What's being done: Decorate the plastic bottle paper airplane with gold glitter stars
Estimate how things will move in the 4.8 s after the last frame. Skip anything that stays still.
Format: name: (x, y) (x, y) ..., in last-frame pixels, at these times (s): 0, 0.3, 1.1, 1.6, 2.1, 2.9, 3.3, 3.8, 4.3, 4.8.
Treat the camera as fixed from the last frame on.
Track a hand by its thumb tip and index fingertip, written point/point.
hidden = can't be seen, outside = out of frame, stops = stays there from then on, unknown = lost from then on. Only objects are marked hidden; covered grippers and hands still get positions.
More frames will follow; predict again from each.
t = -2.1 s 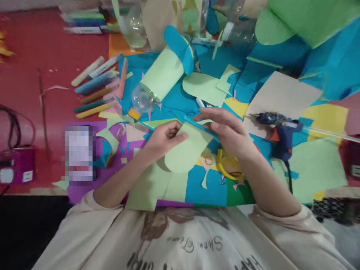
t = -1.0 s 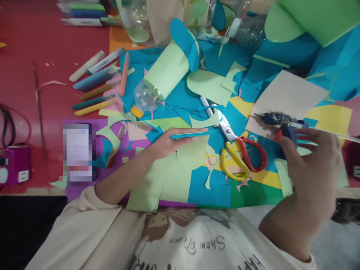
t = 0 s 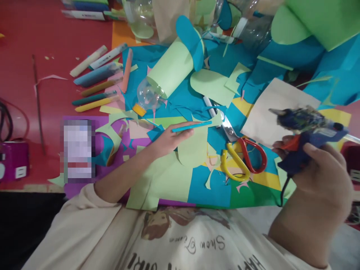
blue hot glue gun: (307, 135) (270, 138) (231, 133) (228, 135) (227, 136) (227, 136) (228, 136) (230, 135) stops
left hand: (203, 130)/(204, 128) (197, 129)/(201, 126) (180, 126)/(192, 115) (177, 130)/(193, 116) (182, 127)/(194, 118) (179, 128)/(193, 117) (181, 127)/(194, 117) (183, 127)/(194, 116) (184, 126)/(194, 116) (186, 125)/(194, 116)
right hand: (290, 145)/(297, 141) (257, 148)/(255, 156) (211, 145)/(215, 144) (206, 148)/(213, 157) (206, 147)/(214, 162) (206, 146)/(214, 162) (205, 146)/(210, 151) (206, 146)/(211, 151) (206, 146)/(211, 149) (208, 144)/(216, 150)

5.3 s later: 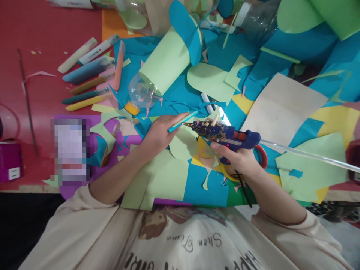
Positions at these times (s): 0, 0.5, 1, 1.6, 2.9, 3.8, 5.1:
blue hot glue gun: (229, 137) (230, 137) (231, 136) (234, 135) (238, 133) (243, 132) (247, 129)
right hand: (205, 143)/(213, 149) (207, 142)/(211, 147) (211, 143)/(213, 146) (210, 141)/(219, 148) (215, 139)/(225, 146) (218, 135)/(231, 149) (223, 134)/(225, 144)

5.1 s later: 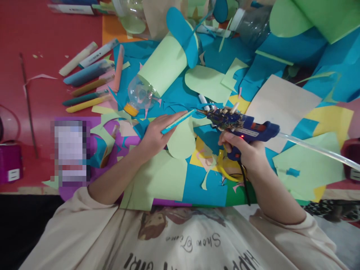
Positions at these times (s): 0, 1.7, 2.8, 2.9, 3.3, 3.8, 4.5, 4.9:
light green paper wing with blue edge: (181, 140) (178, 140) (126, 126) (124, 129) (131, 128) (135, 132) (142, 132) (160, 118)
blue hot glue gun: (244, 129) hidden (299, 137) stops
plastic bottle airplane wrapped in green paper: (164, 65) (164, 65) (164, 65) (169, 71) (186, 102) (184, 117) (192, 116) (191, 117)
left hand: (179, 126)/(190, 114) (179, 125)/(176, 126) (110, 108)/(125, 96) (106, 111)/(126, 98) (122, 108)/(121, 109) (136, 118)/(123, 119) (140, 116)/(140, 119) (156, 125)/(161, 135)

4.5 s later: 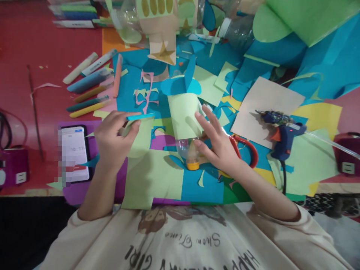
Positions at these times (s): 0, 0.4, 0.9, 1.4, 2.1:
light green paper wing with blue edge: (141, 133) (156, 120) (161, 118) stops
left hand: (138, 119)/(138, 122) (152, 127)/(158, 135) (161, 126)/(165, 135) stops
right hand: (193, 141)/(190, 111) (191, 143)/(185, 117) stops

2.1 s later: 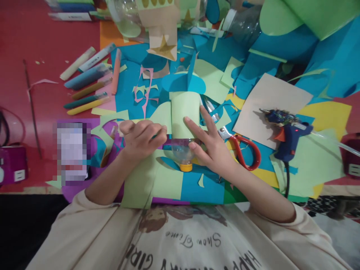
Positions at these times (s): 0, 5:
right hand: (188, 143)/(184, 115) (184, 147)/(186, 105)

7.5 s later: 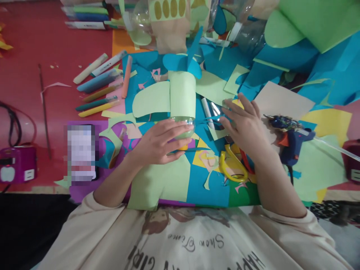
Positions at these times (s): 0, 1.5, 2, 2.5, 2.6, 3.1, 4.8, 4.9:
light green paper wing with blue edge: (152, 98) (152, 66) stops
blue hot glue gun: (292, 138) (292, 138) (292, 138) (292, 138) (292, 138) (292, 138) hidden (290, 145)
plastic bottle airplane wrapped in green paper: (183, 96) (179, 72) stops
light green rounded paper wing: (214, 89) (198, 151) (186, 155) stops
beige paper sheet: (278, 106) (278, 106) (278, 106) (278, 106) (278, 106) (278, 106) hidden (263, 119)
right hand: (219, 118)/(214, 112) (215, 134)/(221, 130) (202, 142)/(197, 139) (244, 115)/(242, 106) (250, 114)/(245, 110) (283, 145)/(304, 147) unknown

